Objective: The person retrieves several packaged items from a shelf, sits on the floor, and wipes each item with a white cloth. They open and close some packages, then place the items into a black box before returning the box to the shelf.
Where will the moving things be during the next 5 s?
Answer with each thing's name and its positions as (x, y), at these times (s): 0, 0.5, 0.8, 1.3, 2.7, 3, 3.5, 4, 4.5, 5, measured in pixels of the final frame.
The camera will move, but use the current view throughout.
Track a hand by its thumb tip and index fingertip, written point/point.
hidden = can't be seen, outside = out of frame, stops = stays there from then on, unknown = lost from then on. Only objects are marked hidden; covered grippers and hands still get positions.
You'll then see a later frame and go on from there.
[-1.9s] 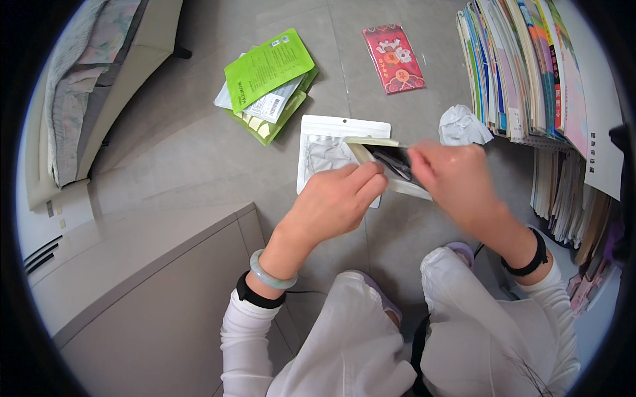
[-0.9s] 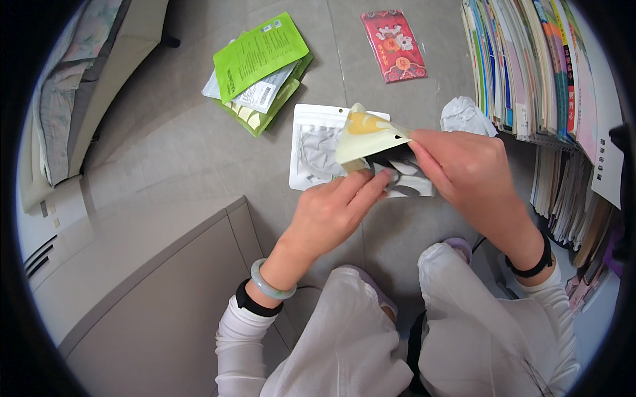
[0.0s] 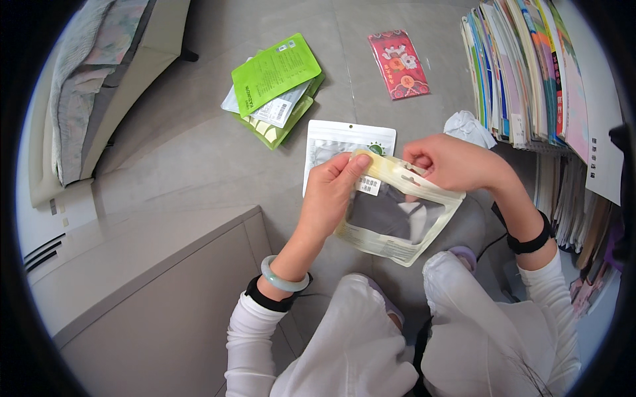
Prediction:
pale yellow zip pouch with dark mask: (396, 210) (395, 193) (397, 193) (387, 186) (399, 174) (384, 184) (383, 182) (389, 200) (383, 190) (389, 188)
left hand: (362, 159)/(372, 161) (366, 158)/(367, 162) (375, 171)/(374, 169) (366, 168)/(367, 166) (373, 181)/(376, 174) (373, 181)/(370, 181) (367, 179)/(363, 181) (388, 189)/(383, 176) (379, 184)/(373, 176) (376, 185)/(367, 166)
right hand: (414, 190)/(414, 178) (412, 172)/(403, 163) (407, 174)/(408, 164) (409, 183)/(410, 171) (413, 158)/(412, 150) (410, 164)/(400, 149) (422, 180)/(422, 176) (407, 202)/(411, 203) (410, 188)/(405, 183) (406, 178)/(410, 152)

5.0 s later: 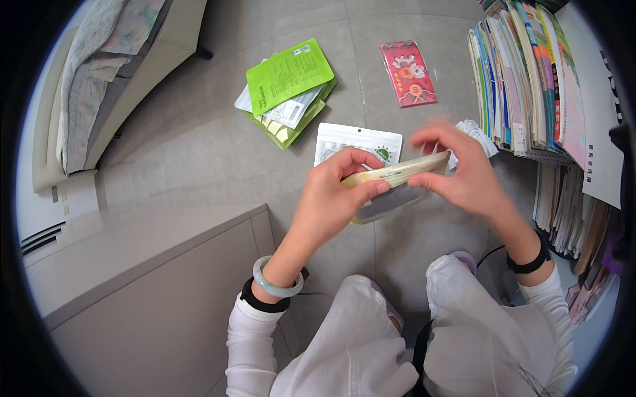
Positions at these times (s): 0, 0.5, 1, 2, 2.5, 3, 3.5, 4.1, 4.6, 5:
pale yellow zip pouch with dark mask: (396, 189) (401, 191) (410, 184) (392, 183) (394, 183) (402, 137) (457, 85) stops
bright green KAZUKOIN pouch: (289, 76) (289, 76) (289, 76) (289, 76) (289, 76) (289, 76) (265, 61) (371, 76) (388, 118) (379, 103)
left hand: (384, 184)/(377, 167) (374, 181)/(364, 183) (377, 182)/(369, 178) (384, 186)/(377, 181) (384, 189)/(383, 184) (340, 116)/(326, 101) (257, 98)/(258, 91) (339, 111)/(350, 104) (348, 120)/(354, 115) (377, 141)/(389, 147)
right hand: (413, 178)/(417, 154) (419, 172)/(421, 166) (424, 159)/(427, 157) (409, 183)/(411, 178) (410, 184)/(411, 184) (444, 115)/(438, 108) (469, 102)/(477, 92) (404, 104)/(396, 101) (433, 89)/(418, 91) (424, 100)/(419, 87)

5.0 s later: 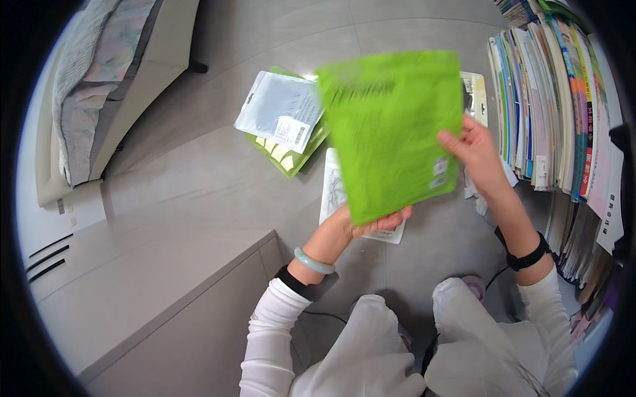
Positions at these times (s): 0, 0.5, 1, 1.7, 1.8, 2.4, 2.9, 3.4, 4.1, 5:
bright green KAZUKOIN pouch: (394, 131) (438, 111) (448, 129) (410, 88) (411, 85) (395, 94) (441, 64) (424, 69) (415, 131) (355, 153)
clear pale blue pouch with barcode label: (280, 109) (284, 109) (392, 155) (401, 172) (405, 163) (427, 135) (436, 136) (460, 177) (427, 192) (337, 168)
olive green pouches: (286, 156) (286, 156) (286, 156) (286, 156) (286, 156) (286, 124) (297, 120) (376, 203) (409, 213) (305, 186)
left hand: (391, 173)/(403, 177) (310, 136)/(294, 113) (364, 191)/(381, 157) (378, 170)/(341, 139) (340, 148)/(300, 127) (291, 135)/(258, 140) (285, 139)/(283, 129) (341, 181)/(347, 160) (381, 171)/(365, 144) (297, 182)/(302, 174)
right hand: (445, 132)/(438, 113) (474, 118)/(468, 110) (450, 131)/(435, 128) (446, 148)/(435, 137) (441, 154)/(438, 137) (459, 139)/(455, 127) (467, 139)/(459, 125) (460, 145)/(453, 124) (435, 160)/(443, 132) (421, 183)/(427, 174)

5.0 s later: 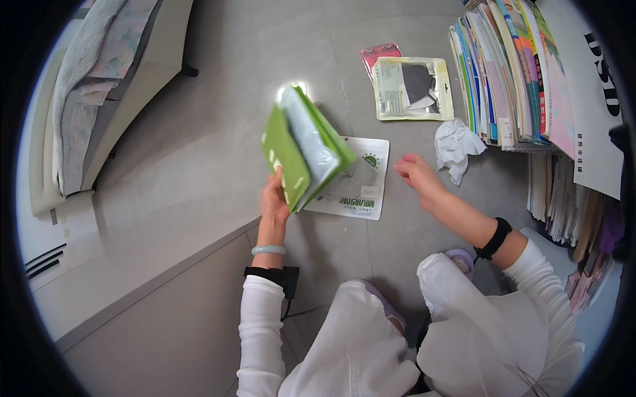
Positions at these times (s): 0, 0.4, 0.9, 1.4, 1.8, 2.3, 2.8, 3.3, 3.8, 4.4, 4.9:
pale yellow zip pouch with dark mask: (413, 89) (413, 89) (413, 89) (413, 89) (413, 89) (414, 85) (361, 150) (361, 106) (401, 75) (386, 52) (386, 52)
bright green KAZUKOIN pouch: (333, 139) (347, 133) (326, 78) (344, 92) (347, 107) (324, 101) (327, 108) (351, 73) (376, 39) hidden hidden
clear pale blue pouch with barcode label: (313, 142) (329, 146) (328, 114) (374, 89) (375, 106) hidden hidden hidden hidden hidden hidden
olive green pouches: (285, 157) (302, 164) (303, 149) (347, 162) (353, 170) (321, 160) (307, 144) (309, 95) (353, 61) (289, 10) hidden
white pouch with grey mask: (356, 181) (366, 179) (418, 118) (405, 154) (396, 164) (358, 148) (384, 132) (414, 114) (442, 93) hidden hidden
white cloth: (456, 147) (456, 147) (456, 147) (456, 147) (456, 147) (456, 147) (456, 147) (447, 136) (450, 134) hidden hidden
left hand: (281, 168)/(286, 162) (294, 174)/(297, 166) (293, 162)/(291, 150) (330, 172)/(325, 154) (338, 185)/(333, 168) (311, 173)/(305, 161) (319, 164)/(318, 154) (336, 119)/(326, 109) (377, 78)/(342, 75) (463, 367)/(464, 335) unknown
right hand: (395, 160)/(401, 154) (379, 157)/(377, 153) (484, 86)/(477, 83) (412, 117)/(413, 120) (398, 130)/(399, 126) (421, 105)/(416, 113) (388, 134)/(383, 135) (450, 135)/(449, 121) (463, 154)/(466, 151) (535, 357)/(517, 356) unknown

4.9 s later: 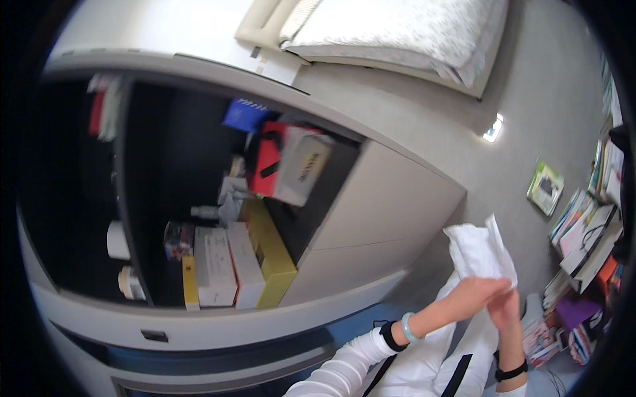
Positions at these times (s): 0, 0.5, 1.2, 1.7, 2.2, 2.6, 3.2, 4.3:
white cloth: (481, 254) (383, 292) (368, 219) (379, 201) (357, 201) (358, 272) (465, 374) (508, 267)
black box with flip lid: (288, 164) (288, 164) (317, 157) (319, 187) (320, 194) (328, 235) (434, 293) (508, 223)
blue su:m carton: (245, 114) (245, 114) (245, 114) (255, 132) (250, 136) (244, 167) (450, 303) (531, 215)
red paper gift bag: (270, 159) (270, 159) (270, 159) (290, 191) (299, 203) (318, 256) (423, 322) (503, 231)
left hand: (498, 292)/(505, 281) (348, 273)/(340, 252) (338, 203)/(331, 196) (352, 253)/(338, 239) (362, 267)/(359, 251) (383, 314)/(378, 302) (406, 347)/(417, 328) (485, 246)/(487, 242)
right hand: (511, 277)/(497, 270) (454, 245)/(428, 231) (405, 170)/(399, 184) (376, 171)/(398, 170) (382, 206)/(388, 194) (395, 285)/(401, 248) (455, 374)/(478, 339) (506, 260)/(512, 255)

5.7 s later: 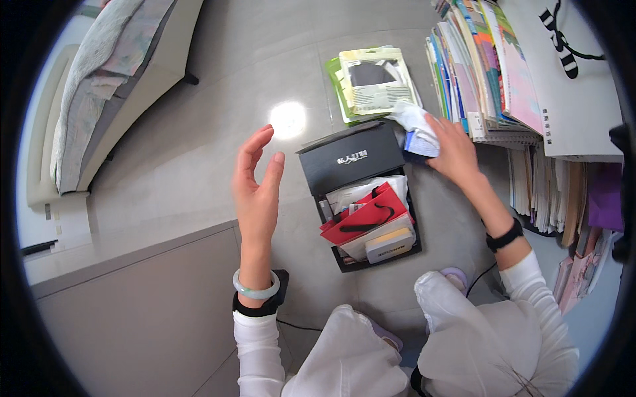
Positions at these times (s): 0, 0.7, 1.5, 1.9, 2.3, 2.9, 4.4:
white cloth: (414, 124) (456, 120) (382, 134) (307, 152) (448, 134) (322, 249) (367, 192)
blue su:m carton: (421, 144) (375, 189) (327, 184) (313, 199) (274, 249) (287, 255) (292, 252)
red paper gift bag: (365, 215) (365, 215) (365, 215) (365, 215) (365, 215) (365, 215) (344, 231)
left hand: (300, 163)/(278, 130) (329, 189)/(366, 179) (318, 198)/(303, 156) (366, 202)/(312, 135) (270, 261)/(264, 252) (350, 246)/(338, 230) (339, 238)/(336, 233)
right hand: (433, 162)/(430, 117) (462, 175)/(457, 147) (400, 195)/(376, 149) (338, 214)/(316, 155) (475, 123)/(456, 111) (354, 259)/(335, 251) (379, 208)/(380, 201)

